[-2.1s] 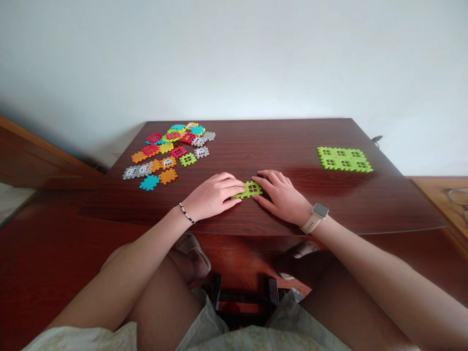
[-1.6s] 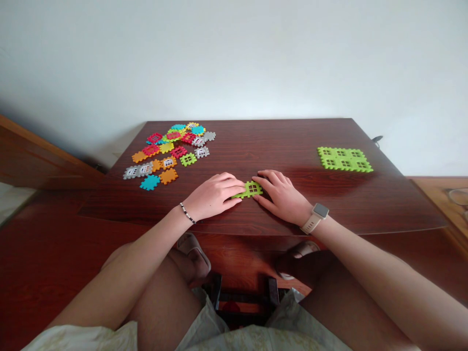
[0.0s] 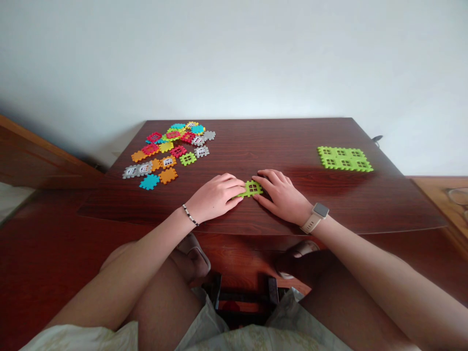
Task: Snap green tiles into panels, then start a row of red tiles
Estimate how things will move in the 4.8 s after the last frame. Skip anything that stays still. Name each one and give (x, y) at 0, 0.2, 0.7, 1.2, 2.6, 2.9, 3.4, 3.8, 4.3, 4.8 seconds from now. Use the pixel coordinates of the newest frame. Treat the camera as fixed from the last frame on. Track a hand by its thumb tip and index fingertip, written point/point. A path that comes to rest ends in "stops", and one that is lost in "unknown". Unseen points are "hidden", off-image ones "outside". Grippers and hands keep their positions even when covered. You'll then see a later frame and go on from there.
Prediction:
left hand: (243, 197)/(248, 194) (243, 197)/(248, 194) (244, 197)/(249, 194) (244, 197)/(248, 195) (243, 196)/(250, 195) (242, 198)/(251, 196) (240, 189)/(246, 177) (244, 192)/(245, 185) (248, 192)/(249, 191) (249, 192)/(250, 193)
right hand: (255, 195)/(250, 179) (255, 195)/(251, 179) (255, 195)/(250, 179) (255, 196)/(251, 179) (256, 196)/(252, 180) (256, 197)/(252, 180) (256, 196)/(258, 183) (259, 194)/(260, 185) (259, 191)/(254, 190) (258, 193)/(253, 194)

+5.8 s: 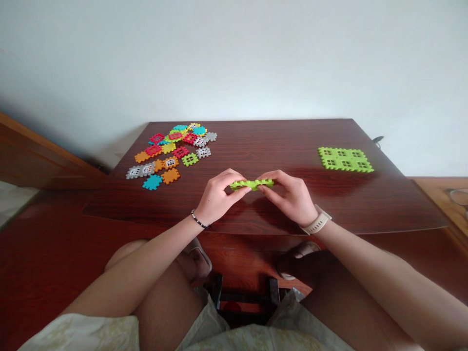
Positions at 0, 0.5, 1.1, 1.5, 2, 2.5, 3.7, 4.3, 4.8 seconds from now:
green window tile: (241, 184) (246, 176) (245, 183) (245, 178) (244, 181) (244, 183) (248, 184) (248, 184) (242, 180)
left hand: (249, 187)/(246, 186) (248, 183)/(243, 183) (247, 183)/(242, 184) (247, 182)/(241, 185) (247, 183)/(237, 188) (247, 185)/(239, 190) (251, 188)/(242, 192) (250, 188)/(242, 192) (245, 183)/(240, 179)
right hand: (261, 187)/(260, 184) (261, 179)/(267, 180) (260, 180)/(264, 184) (259, 180)/(267, 187) (258, 182)/(266, 189) (258, 183)/(265, 190) (255, 187)/(257, 177) (256, 187)/(257, 173) (263, 189)/(258, 172)

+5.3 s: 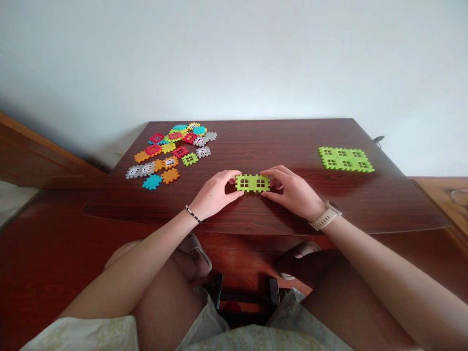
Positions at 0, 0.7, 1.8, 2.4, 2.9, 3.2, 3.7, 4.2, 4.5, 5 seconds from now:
left hand: (241, 192)/(243, 176) (241, 192)/(243, 183) (241, 193)/(246, 181) (241, 193)/(246, 181) (241, 192)/(246, 181) (241, 192)/(246, 181) (241, 192)/(245, 181) (242, 190)/(243, 177) (221, 172)/(221, 160) (205, 168)/(200, 156)
right hand: (264, 193)/(260, 177) (261, 192)/(258, 181) (260, 192)/(254, 180) stops

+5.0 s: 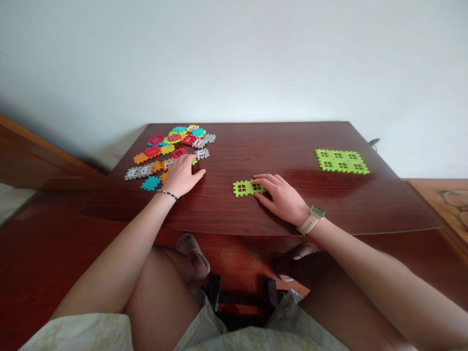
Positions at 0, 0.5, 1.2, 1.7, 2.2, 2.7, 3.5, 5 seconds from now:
green window tile: (194, 161) (195, 164) (206, 172) (220, 178) (226, 183) (229, 183) stops
left hand: (203, 169)/(198, 159) (199, 169)/(197, 157) (212, 177)/(208, 166) (221, 185)/(223, 173) (227, 190)/(229, 177) (230, 191)/(234, 179) (232, 190)/(236, 182) (233, 191)/(240, 185)
right hand: (257, 194)/(250, 185) (256, 194)/(249, 185) (257, 194)/(250, 186) (256, 194)/(251, 184) (259, 189)/(254, 180) (261, 189)/(258, 166) (260, 189)/(255, 174) (261, 189)/(253, 179)

